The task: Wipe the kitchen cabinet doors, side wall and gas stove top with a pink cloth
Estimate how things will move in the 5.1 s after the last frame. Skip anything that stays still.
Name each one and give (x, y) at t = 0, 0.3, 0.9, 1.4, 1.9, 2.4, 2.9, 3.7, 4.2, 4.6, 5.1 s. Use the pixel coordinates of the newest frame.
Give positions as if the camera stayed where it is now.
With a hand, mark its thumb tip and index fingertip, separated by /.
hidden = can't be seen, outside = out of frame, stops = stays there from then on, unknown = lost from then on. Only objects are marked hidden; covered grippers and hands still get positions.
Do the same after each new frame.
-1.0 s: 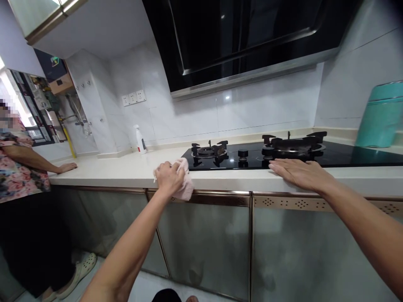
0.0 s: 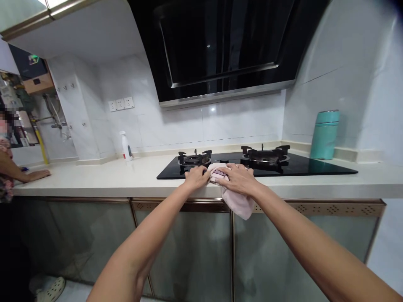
pink cloth: (233, 191) (236, 187) (250, 184) (228, 186) (280, 181) (320, 174) (283, 182) (279, 184) (337, 185) (236, 191) (232, 187)
left hand: (208, 171)/(207, 171) (212, 174)/(208, 174) (214, 172)/(210, 167) (211, 170)/(207, 166) (213, 173)/(210, 173) (214, 176)/(212, 173) (216, 173)/(213, 171) (216, 173)/(211, 168) (218, 174)/(213, 172) (214, 169)/(212, 168) (212, 168)/(212, 170)
right hand: (214, 178)/(215, 171) (224, 170)/(229, 168) (233, 168)/(238, 167) (214, 175)/(211, 168) (268, 163)/(273, 161) (307, 154)/(321, 156) (273, 164)/(279, 162) (271, 165)/(275, 164) (315, 159)/(336, 162) (226, 173)/(232, 171) (226, 179)/(232, 176)

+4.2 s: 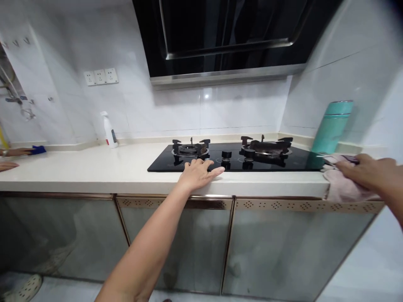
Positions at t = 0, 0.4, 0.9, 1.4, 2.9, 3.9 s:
pink cloth: (343, 180) (241, 187) (238, 183) (266, 175) (284, 184) (211, 183)
left hand: (223, 168)/(214, 165) (218, 162)/(213, 160) (216, 160)/(214, 162) (218, 159)/(214, 163) (218, 163)/(212, 162) (212, 155)/(207, 146)
right hand: (326, 153)/(344, 157) (231, 166)/(236, 164) (233, 174)/(237, 170) (251, 188)/(258, 173) (271, 190)/(273, 185) (204, 153)/(201, 161)

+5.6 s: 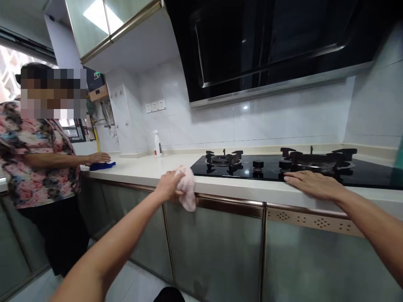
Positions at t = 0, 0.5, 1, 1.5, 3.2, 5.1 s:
pink cloth: (186, 186) (204, 187) (281, 200) (196, 189) (218, 168) (177, 182)
left hand: (182, 194)/(184, 176) (201, 197)/(203, 178) (286, 207)/(280, 181) (193, 194)/(193, 177) (222, 165)/(216, 163) (180, 184)/(177, 172)

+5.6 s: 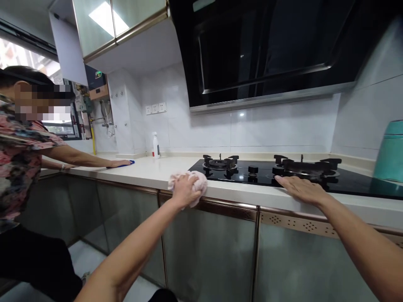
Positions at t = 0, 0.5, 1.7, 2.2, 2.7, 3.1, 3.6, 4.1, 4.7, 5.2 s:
pink cloth: (193, 185) (254, 195) outside (241, 199) (372, 215) outside (243, 223) (359, 249) (235, 257) (241, 255)
left hand: (199, 192)/(198, 180) (274, 191)/(256, 169) (213, 186)/(206, 176) (211, 185)/(204, 175) (211, 185)/(204, 174) (214, 185)/(205, 175) (212, 185)/(203, 175) (213, 185)/(204, 175) (215, 186)/(207, 176) (239, 237)/(228, 217)
right hand: (277, 179)/(276, 180) (280, 175)/(280, 177) outside (231, 195)/(232, 181) (390, 190)/(388, 193) outside (239, 216)/(235, 211) (373, 236)/(368, 223) (240, 244)/(235, 233) (236, 217)/(233, 214)

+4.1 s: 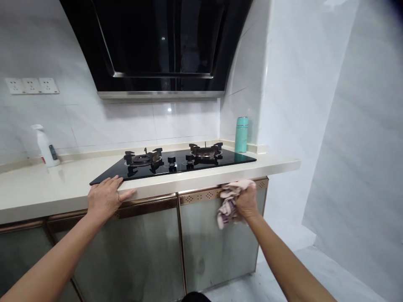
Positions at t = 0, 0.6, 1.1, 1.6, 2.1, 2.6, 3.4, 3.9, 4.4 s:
pink cloth: (232, 202) (161, 256) (161, 256) (148, 213) (173, 210) (54, 236) (91, 234) (133, 220) (60, 246)
left hand: (132, 189)/(122, 179) (133, 190)/(125, 181) (160, 237)/(149, 219) (161, 219)/(157, 208) (182, 217)/(185, 206) (76, 235)/(59, 227) (97, 236)/(93, 227) (139, 226)/(138, 217) (70, 241)/(60, 235)
right hand: (236, 192)/(234, 184) (164, 239)/(160, 231) (153, 218)/(152, 215) (173, 172)/(176, 175) (177, 173)/(179, 175) (176, 174)/(179, 175) (178, 174)/(180, 175) (176, 173)/(179, 175) (173, 177)/(173, 174)

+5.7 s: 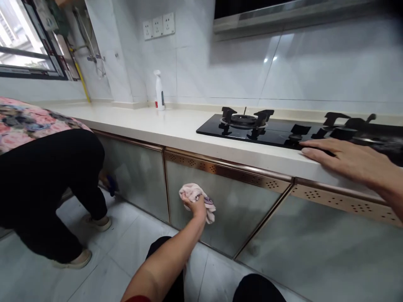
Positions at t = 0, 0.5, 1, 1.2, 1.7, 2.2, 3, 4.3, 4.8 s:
pink cloth: hidden (176, 198) (204, 210) (218, 216) (239, 222) (283, 219) (250, 220) (301, 245) (266, 227)
right hand: (303, 149)/(299, 146) (305, 150)/(301, 147) (309, 148)/(304, 148) (309, 147)/(302, 148) (278, 199)/(276, 184) (291, 217)/(292, 206) (250, 224)/(243, 220) (293, 245)/(299, 241) (273, 228)/(289, 229)

